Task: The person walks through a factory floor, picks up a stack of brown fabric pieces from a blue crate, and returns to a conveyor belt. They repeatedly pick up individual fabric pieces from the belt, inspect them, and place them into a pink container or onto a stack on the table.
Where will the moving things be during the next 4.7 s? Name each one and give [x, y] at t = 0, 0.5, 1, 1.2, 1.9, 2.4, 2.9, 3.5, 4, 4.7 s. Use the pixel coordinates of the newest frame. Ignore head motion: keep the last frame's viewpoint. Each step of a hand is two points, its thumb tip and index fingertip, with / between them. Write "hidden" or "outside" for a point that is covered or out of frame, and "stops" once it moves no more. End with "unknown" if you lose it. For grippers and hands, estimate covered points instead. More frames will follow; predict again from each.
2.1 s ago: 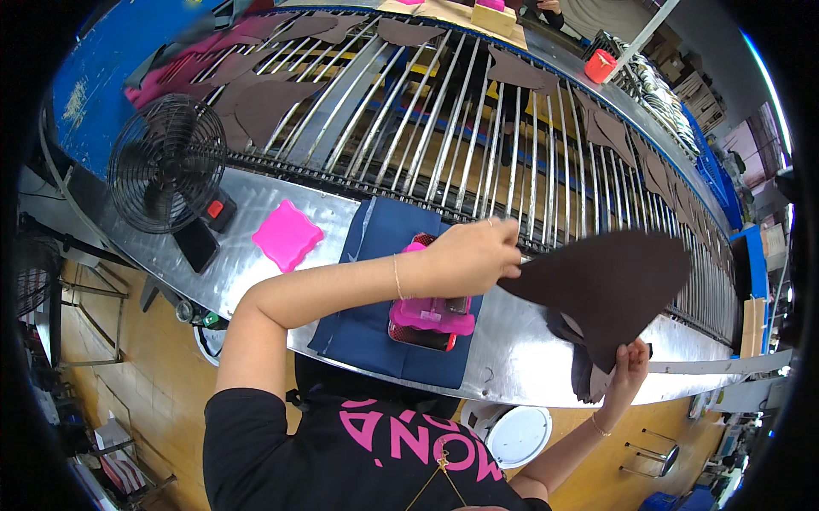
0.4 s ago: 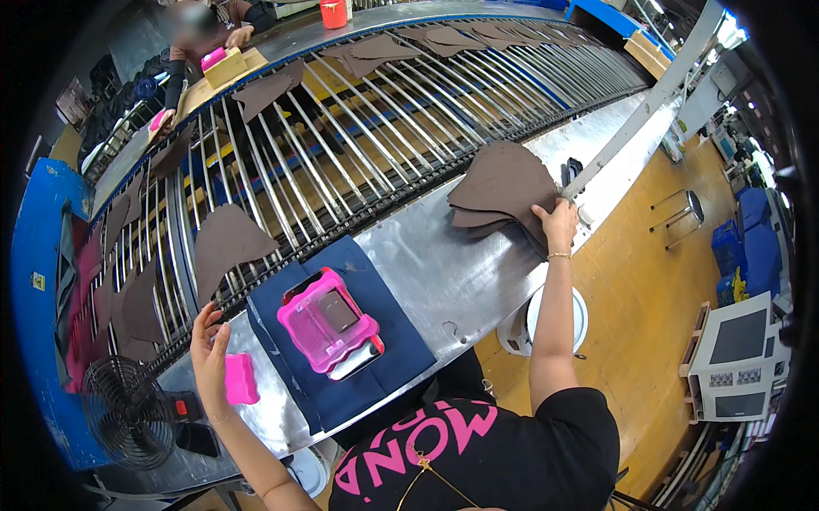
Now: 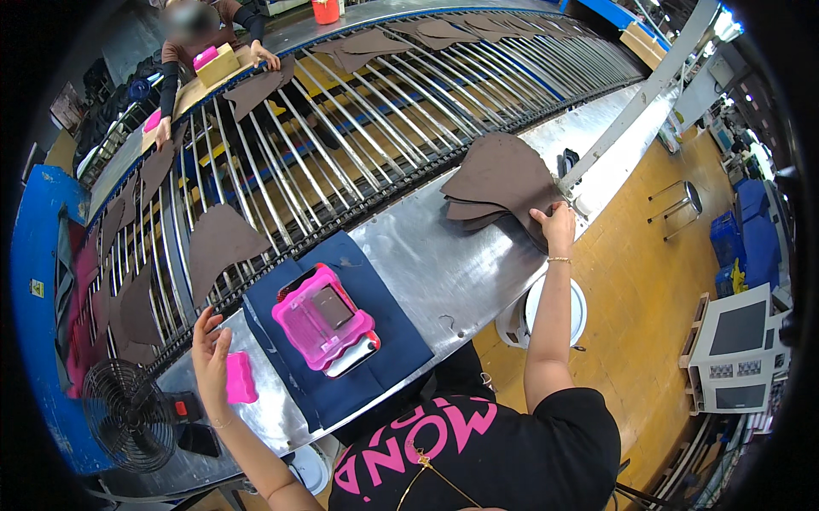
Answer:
brown fabric piece: [503, 174] [504, 172] [440, 111] [304, 143] [322, 261] [473, 187] [220, 170] [218, 236] [206, 239] [206, 239]
brown fabric piece: hidden hidden [482, 200] [482, 200] [482, 200] [482, 200] [482, 200] [482, 200] [503, 173] [217, 248]
left hand: [227, 330]/[209, 307] [231, 332]/[210, 306] [234, 300]/[203, 268] [218, 271]/[202, 244] [234, 362]/[228, 354] [366, 271]/[356, 259] [207, 226]/[194, 217] [212, 253]/[213, 273] [216, 264]/[203, 256] [176, 358]/[174, 353]
right hand: [533, 213]/[555, 207] [534, 212]/[556, 206] [504, 159]/[502, 143] [392, 194]/[386, 164] [380, 271]/[375, 266] [522, 196]/[521, 201] [512, 166]/[511, 157] [547, 203]/[554, 197] [534, 212]/[537, 189] [327, 293]/[338, 281]

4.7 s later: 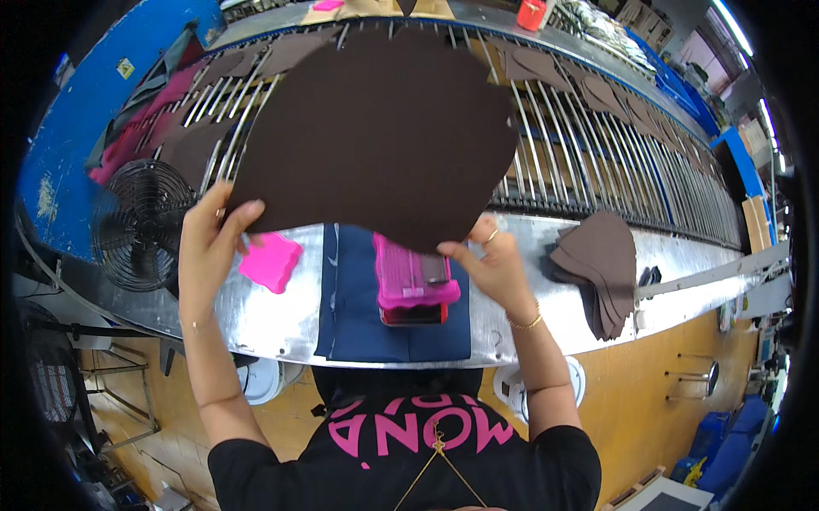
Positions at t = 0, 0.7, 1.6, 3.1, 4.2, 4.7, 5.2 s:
brown fabric piece: [384, 141] [518, 249] [441, 83] [298, 115] stops
brown fabric piece: [604, 253] [604, 253] [604, 253] [498, 113] [531, 268] [606, 173] [348, 69]
left hand: [258, 205]/[258, 199] [402, 256]/[395, 247] [381, 104]/[374, 93] [380, 178]/[382, 164] [427, 261]/[422, 253] [534, 124]/[537, 108] [291, 210]/[278, 195]
right hand: [442, 248]/[457, 244] [523, 292]/[528, 288] [649, 229]/[654, 220] [559, 231]/[563, 206] [543, 300]/[547, 295] [656, 232]/[663, 218] [420, 86]/[418, 70]

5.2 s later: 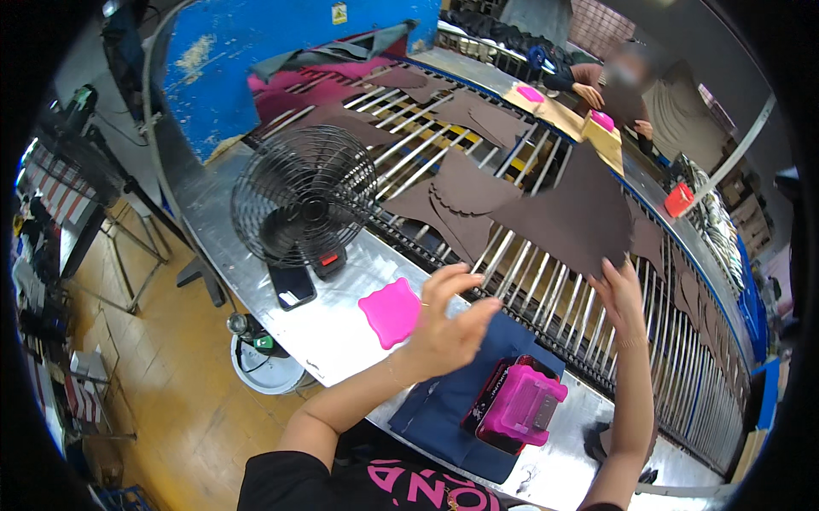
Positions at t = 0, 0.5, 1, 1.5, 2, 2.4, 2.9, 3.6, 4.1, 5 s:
brown fabric piece: [578, 215] [452, 172] [453, 184] stops
brown fabric piece: [635, 447] [635, 447] [631, 447] [627, 446] [624, 444] [627, 449] [647, 319] [544, 375] [644, 422] [522, 257]
left hand: [485, 313]/[496, 302] [446, 299]/[455, 279] [445, 283]/[448, 267] [439, 272]/[447, 272] [450, 296]/[454, 292] [474, 306]/[480, 300] [540, 319]/[543, 286] [474, 356]/[473, 350] [585, 408]/[593, 399] [381, 314]/[383, 298]
right hand: [607, 259]/[609, 241] [484, 193]/[487, 186] [534, 217]/[537, 224] [626, 473]/[630, 480] [612, 475]/[620, 489] [625, 482]/[634, 479] [633, 411]/[643, 396] [569, 426]/[571, 420] [632, 470]/[637, 462] [601, 342]/[609, 340]

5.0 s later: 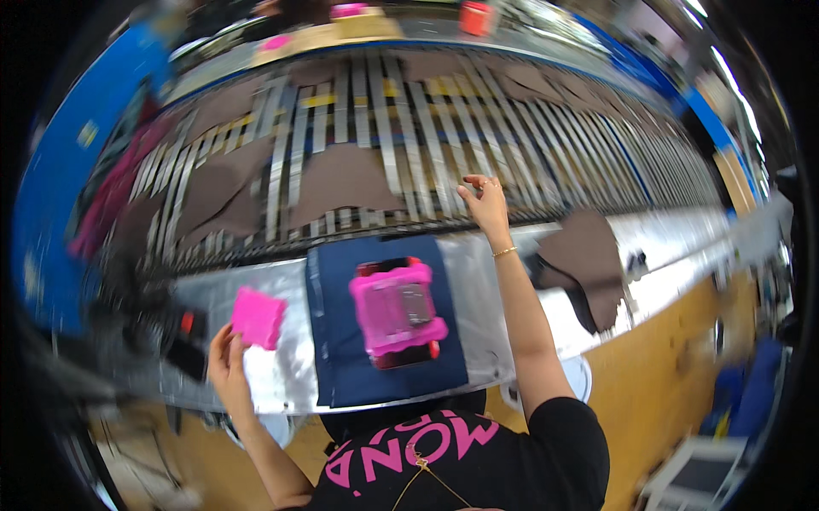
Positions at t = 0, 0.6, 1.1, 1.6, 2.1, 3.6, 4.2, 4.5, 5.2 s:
brown fabric piece: [585, 257] [585, 257] [578, 256] [577, 278] [332, 274] [518, 300] [297, 156] [288, 159] [291, 187]
left hand: [236, 338]/[231, 324] [217, 367]/[189, 368] [229, 361]/[193, 366] [245, 346]/[219, 338] [319, 260]/[295, 218] [463, 267]/[457, 266] [323, 57]/[318, 54] [247, 119]/[228, 97] [266, 317]/[241, 282]
right hand: [459, 188]/[468, 179] [589, 284]/[611, 283] [599, 276]/[621, 281] [623, 260]/[637, 247] [544, 224]/[560, 190] [604, 300]/[603, 301] [475, 134]/[470, 121] [365, 146]/[367, 136] [445, 187]/[454, 176]

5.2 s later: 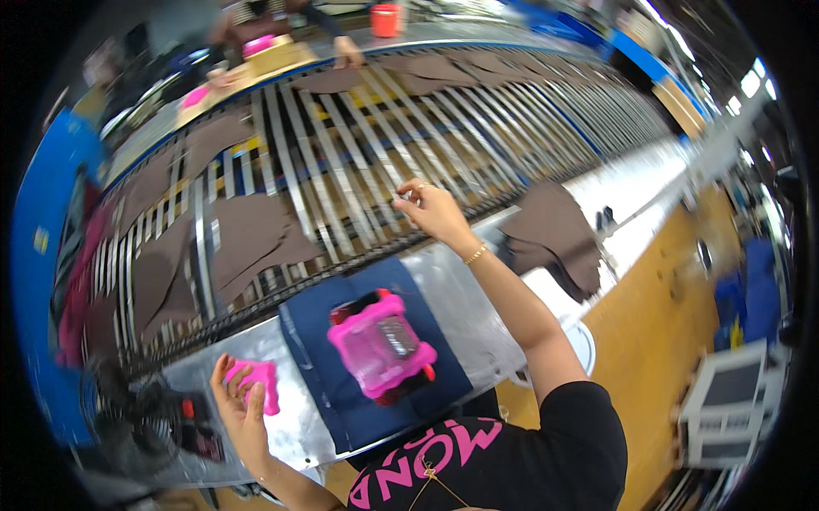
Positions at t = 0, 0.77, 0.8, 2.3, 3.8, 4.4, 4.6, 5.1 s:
brown fabric piece: [555, 227] [536, 196] [529, 186] [538, 254] [234, 214] stops
brown fabric piece: hidden [536, 252] [536, 252] hidden [550, 224] [552, 223] [556, 222] [389, 197]
left hand: [260, 383]/[226, 354] [296, 383]/[255, 347] [299, 378]/[256, 343] [431, 315]/[430, 281] [220, 268]/[225, 274] [255, 299]/[240, 285] [255, 301]/[243, 286] [293, 307]/[275, 280]
right hand: [401, 204]/[407, 190] [567, 233]/[570, 214] [566, 231]/[568, 212] [585, 265]/[587, 259] [571, 251]/[593, 247] [580, 250]/[596, 248] [602, 234]/[604, 232] [508, 251]/[500, 230]

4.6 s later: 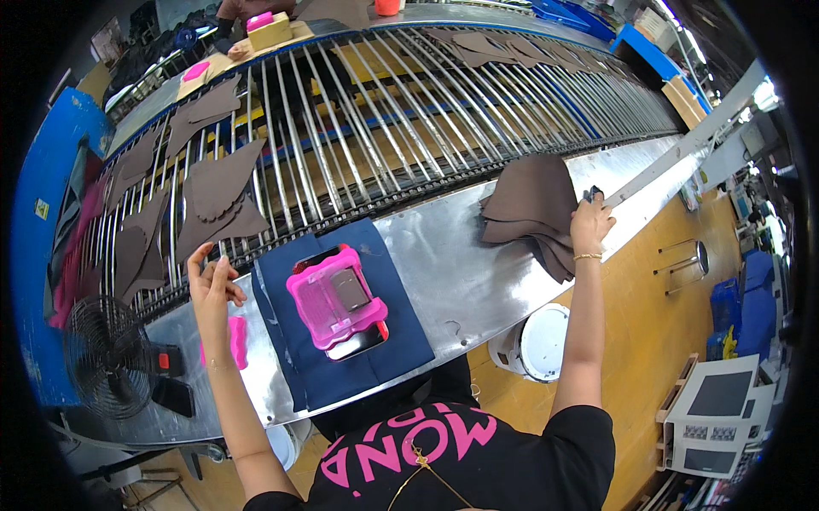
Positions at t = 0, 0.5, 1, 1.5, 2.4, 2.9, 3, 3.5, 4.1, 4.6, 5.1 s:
brown fabric piece: [535, 194] [327, 145] [257, 236] [474, 237] [216, 194] [220, 199] stops
brown fabric piece: hidden [516, 198] [516, 198] [516, 198] [516, 198] [516, 198] [516, 198] [545, 206] [318, 151] [266, 227] [449, 217]
left hand: [223, 254]/[214, 242] [246, 253]/[234, 229] [194, 331]/[194, 324] [363, 281]/[355, 273] [213, 226]/[208, 220] [204, 223]/[198, 239] [198, 223]/[198, 240] [209, 236]/[198, 235] [231, 256]/[222, 237] [198, 332]/[197, 322] [360, 274]/[353, 266]
right hand: [582, 208]/[585, 207] [452, 201]/[445, 181] [361, 276]/[362, 268] [516, 252]/[515, 247] [541, 216]/[538, 211] [550, 219]/[552, 212] [563, 217]/[572, 212] [570, 226]/[576, 218] [424, 220]/[411, 202] [368, 266]/[369, 264] [517, 256]/[519, 248]

